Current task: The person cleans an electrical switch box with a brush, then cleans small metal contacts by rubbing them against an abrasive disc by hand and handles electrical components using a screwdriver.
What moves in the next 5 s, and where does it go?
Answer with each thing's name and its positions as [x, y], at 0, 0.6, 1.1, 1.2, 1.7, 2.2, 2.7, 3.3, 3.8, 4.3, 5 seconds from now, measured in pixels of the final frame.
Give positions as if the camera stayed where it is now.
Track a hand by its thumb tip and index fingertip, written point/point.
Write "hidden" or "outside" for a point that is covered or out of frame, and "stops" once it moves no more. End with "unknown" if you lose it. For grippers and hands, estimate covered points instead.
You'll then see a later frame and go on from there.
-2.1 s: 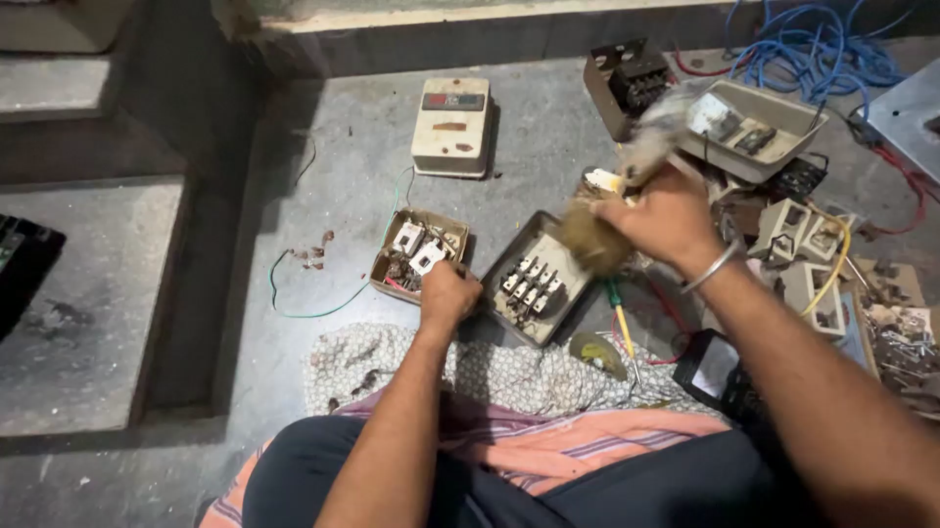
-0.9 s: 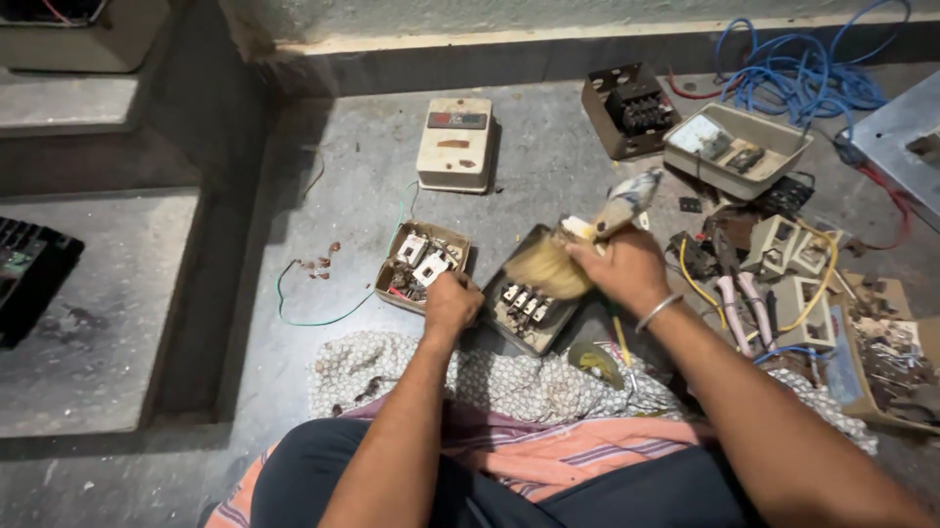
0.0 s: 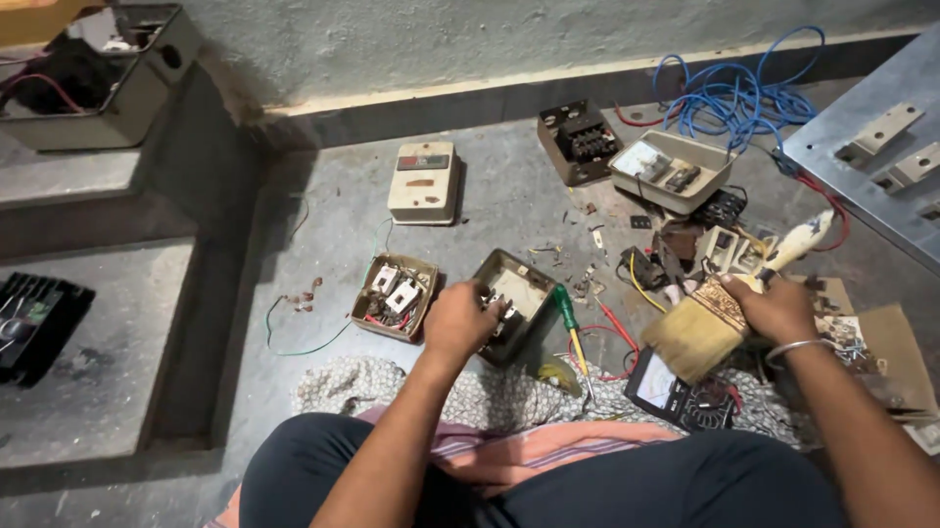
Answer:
open metal switch box with terminals: [507, 305] [493, 309] [490, 299] [486, 294] [463, 270] stops
green abrasive disc with yellow label: [557, 375] [557, 375] [557, 375] [557, 375] [557, 375] [557, 375] [557, 375] [542, 390] [573, 295] [562, 290] [562, 286]
small metal contact: hidden hidden [605, 307] [603, 308] [582, 310] [559, 309] [508, 280] [476, 251] [524, 281] [545, 292] [550, 302]
left hand: [501, 306]/[483, 298] [531, 366]/[496, 294] [489, 338]/[505, 295] [485, 331]/[502, 289] [557, 302]/[555, 298] [550, 300]/[560, 303] [503, 263]/[508, 260] [472, 252]/[478, 248] [516, 282]/[526, 278] [537, 293]/[547, 300] [544, 304]/[550, 312]
right hand: [721, 279]/[752, 294] [610, 302]/[611, 299] [604, 309]/[605, 300] [603, 309]/[605, 301] [589, 299]/[585, 301] [567, 311]/[561, 303] [566, 366]/[565, 359] [550, 421]/[541, 365] [580, 300]/[594, 278] [562, 295]/[577, 268] [562, 293]/[573, 271]

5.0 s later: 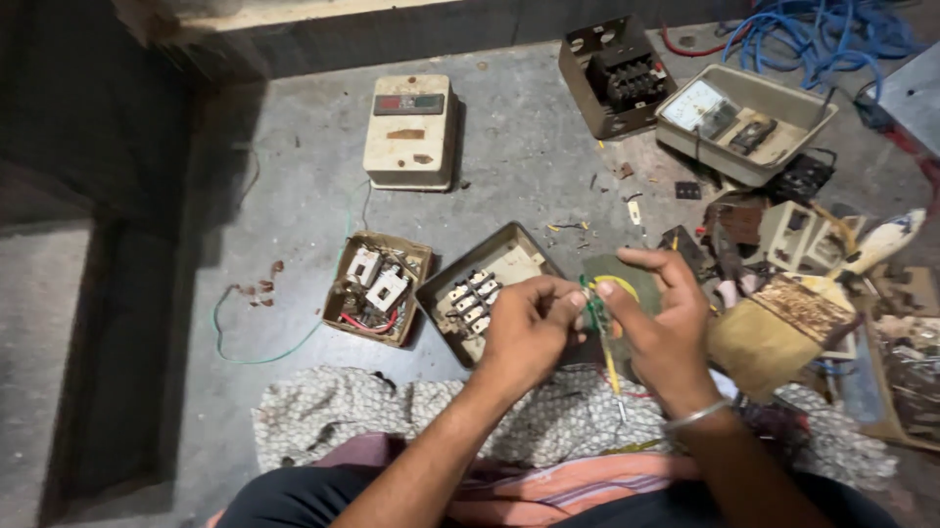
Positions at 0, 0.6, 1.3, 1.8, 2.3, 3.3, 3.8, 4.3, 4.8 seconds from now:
green abrasive disc with yellow label: [620, 298] [624, 300] [656, 309] [614, 309] [604, 325] [591, 326] [584, 328] [590, 316] [605, 330]
small metal contact: [586, 295] [592, 299] [574, 293] stops
left hand: [579, 298]/[585, 307] [583, 301]/[591, 311] [560, 286]/[568, 297] [562, 290]/[572, 301] [551, 289]/[564, 287] [550, 286]/[564, 284] [550, 292]/[562, 287] [548, 289]/[561, 285] [555, 285]/[565, 280]
right hand: [606, 288]/[621, 257] [612, 291]/[631, 264] [656, 292]/[671, 259] [612, 300]/[616, 269] [567, 328]/[602, 284] [562, 349]/[583, 292] [557, 349]/[578, 300] [568, 333]/[588, 285] [581, 360]/[604, 298]

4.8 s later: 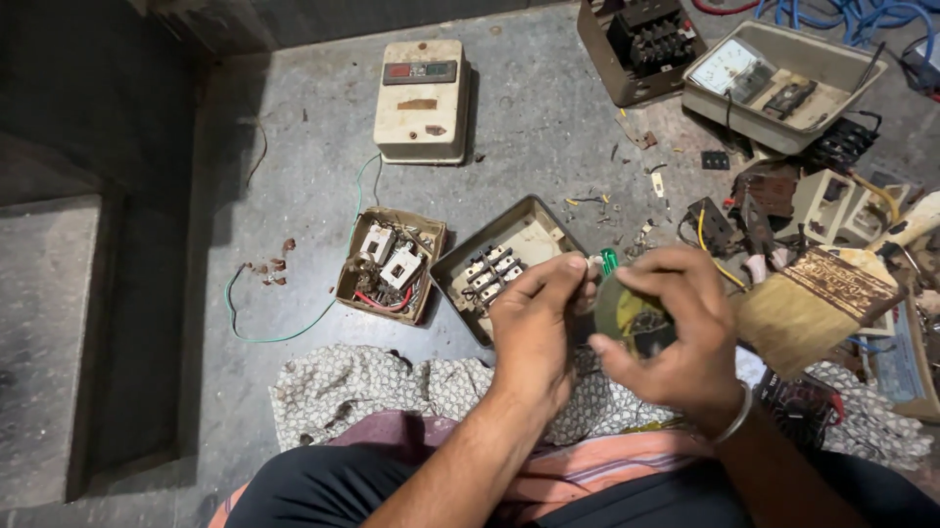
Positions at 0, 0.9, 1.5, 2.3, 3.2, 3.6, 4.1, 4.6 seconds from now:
green abrasive disc with yellow label: [629, 308] [641, 310] [640, 313] [621, 340] [624, 337] [624, 343] [641, 333] [698, 281]
small metal contact: [595, 263] [605, 276] [608, 278] [611, 284] [615, 282] [616, 284] stops
left hand: [574, 262]/[584, 256] [589, 275]/[603, 290] [590, 279]/[604, 294] [596, 281]/[603, 296] [599, 280]/[609, 297] [603, 282]/[610, 298] [604, 285]/[614, 300] [603, 284]/[616, 305]
right hand: [602, 339]/[627, 275] [613, 348]/[642, 290] [619, 353]/[640, 303] [610, 389]/[623, 336] [612, 381]/[625, 330] [614, 388]/[628, 343] [630, 366]/[641, 322] [683, 291]/[700, 258]

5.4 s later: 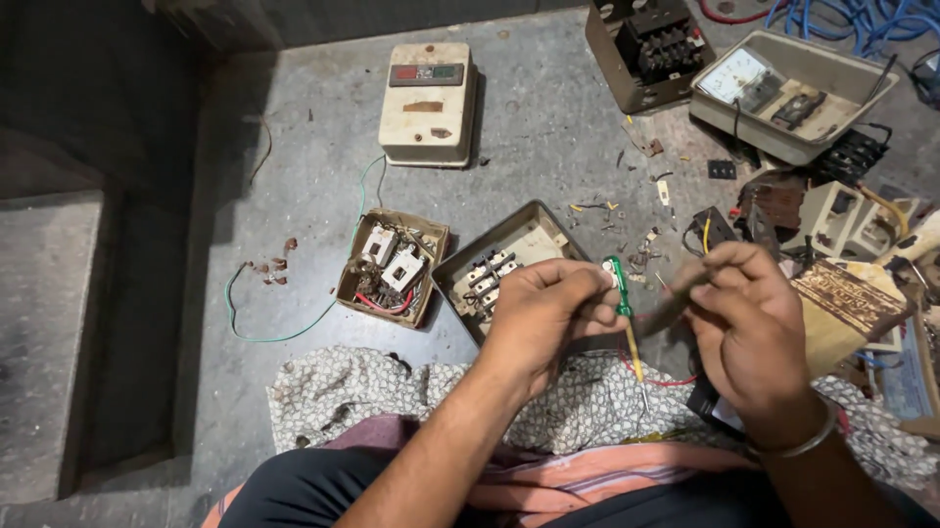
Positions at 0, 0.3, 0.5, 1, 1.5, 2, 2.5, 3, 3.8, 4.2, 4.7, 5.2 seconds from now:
green abrasive disc with yellow label: [674, 302] [659, 308] [687, 312] [684, 290] [685, 266] [628, 290] [651, 303] [665, 304] [654, 335] [664, 329] [655, 351] [654, 326]
small metal contact: [611, 271] [618, 274] [622, 280] [629, 293] [618, 272] [589, 267] [601, 267] [613, 284] [610, 295] [615, 294] [616, 298] [607, 291]
left hand: [595, 275]/[610, 282] [602, 277]/[613, 280] [612, 284]/[622, 287] [619, 302]/[622, 314] [602, 277]/[620, 290] [585, 275]/[584, 292] [589, 273]/[594, 285] [603, 293]/[608, 300] [602, 304]/[598, 315] [607, 302]/[607, 315] [604, 304]/[605, 316] [595, 296]/[596, 313]
right hand: [705, 289]/[707, 257] [651, 297]/[636, 282] [640, 289]/[630, 284] [639, 283]/[635, 287] [707, 294]/[724, 272] [634, 325]/[608, 310] [615, 361]/[626, 298] [635, 365]/[642, 307] [640, 392]/[637, 343] [636, 391]/[643, 339] [646, 415]/[637, 364] [641, 382]/[638, 331]

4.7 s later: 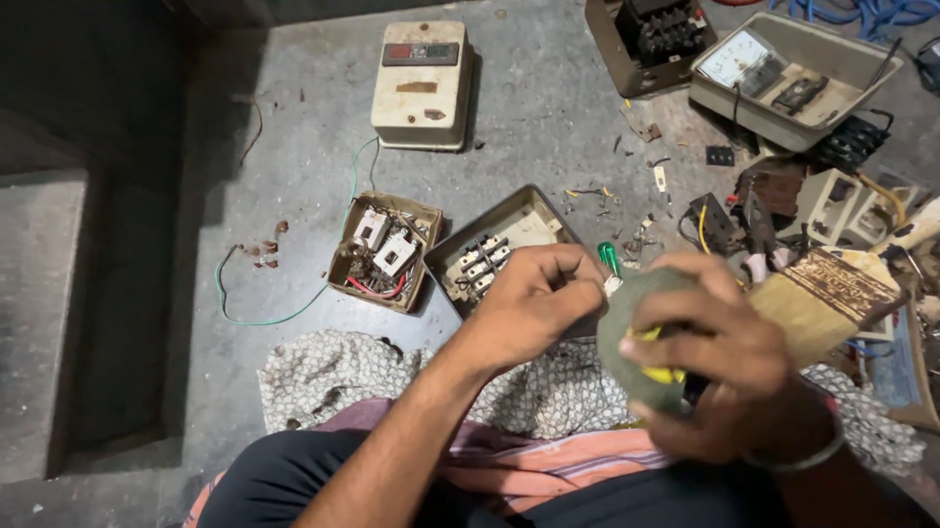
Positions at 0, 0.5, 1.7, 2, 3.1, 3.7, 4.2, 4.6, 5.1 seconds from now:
green abrasive disc with yellow label: [649, 339] [648, 314] [707, 298] [676, 365] [767, 405] [816, 472] [714, 458] [688, 416] [672, 387]
small metal contact: [611, 286] [603, 278] [613, 285] [610, 295] [631, 342] [699, 362] [642, 327] [639, 323] [641, 313]
left hand: [598, 292]/[599, 304] [590, 284]/[590, 301] [597, 298]/[599, 303] [597, 306]/[593, 312] [618, 348]/[644, 368] [662, 375]/[687, 397] [628, 320]/[648, 341] [629, 327]/[634, 342] [630, 312]/[633, 340]
right hand: [638, 403]/[630, 352] [634, 370]/[632, 319] [794, 264]/[677, 259] [637, 302]/[620, 294] [770, 327]/[735, 261] [639, 486]/[866, 363] [649, 480]/[705, 407] [627, 445]/[683, 355] [632, 422]/[675, 321]

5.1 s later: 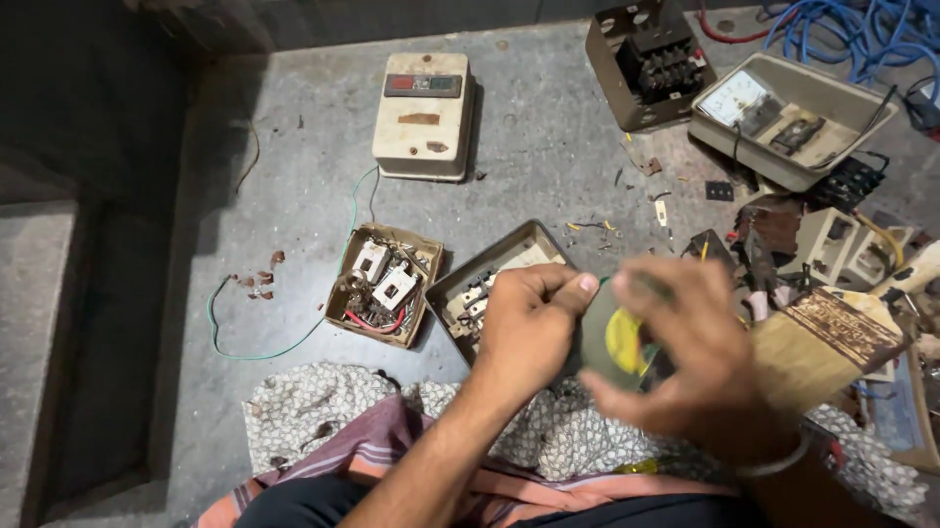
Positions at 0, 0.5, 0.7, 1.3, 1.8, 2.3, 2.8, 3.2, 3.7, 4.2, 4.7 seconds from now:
green abrasive disc with yellow label: [621, 336] [609, 340] [617, 327] [622, 322] [617, 341] [613, 341] [619, 338] [604, 350] [610, 337] [589, 363] [594, 358]
small metal contact: [599, 283] [590, 284] [593, 283] [590, 290] [592, 292] [587, 293] stops
right hand: [591, 372]/[621, 278] [583, 371]/[606, 292] [587, 354]/[619, 268] [583, 367]/[598, 299] [591, 373]/[610, 297] [579, 368]/[593, 337] [591, 365]/[619, 294] [584, 378]/[601, 313] [588, 361]/[613, 299] [572, 392]/[590, 329] [568, 386]/[590, 336]

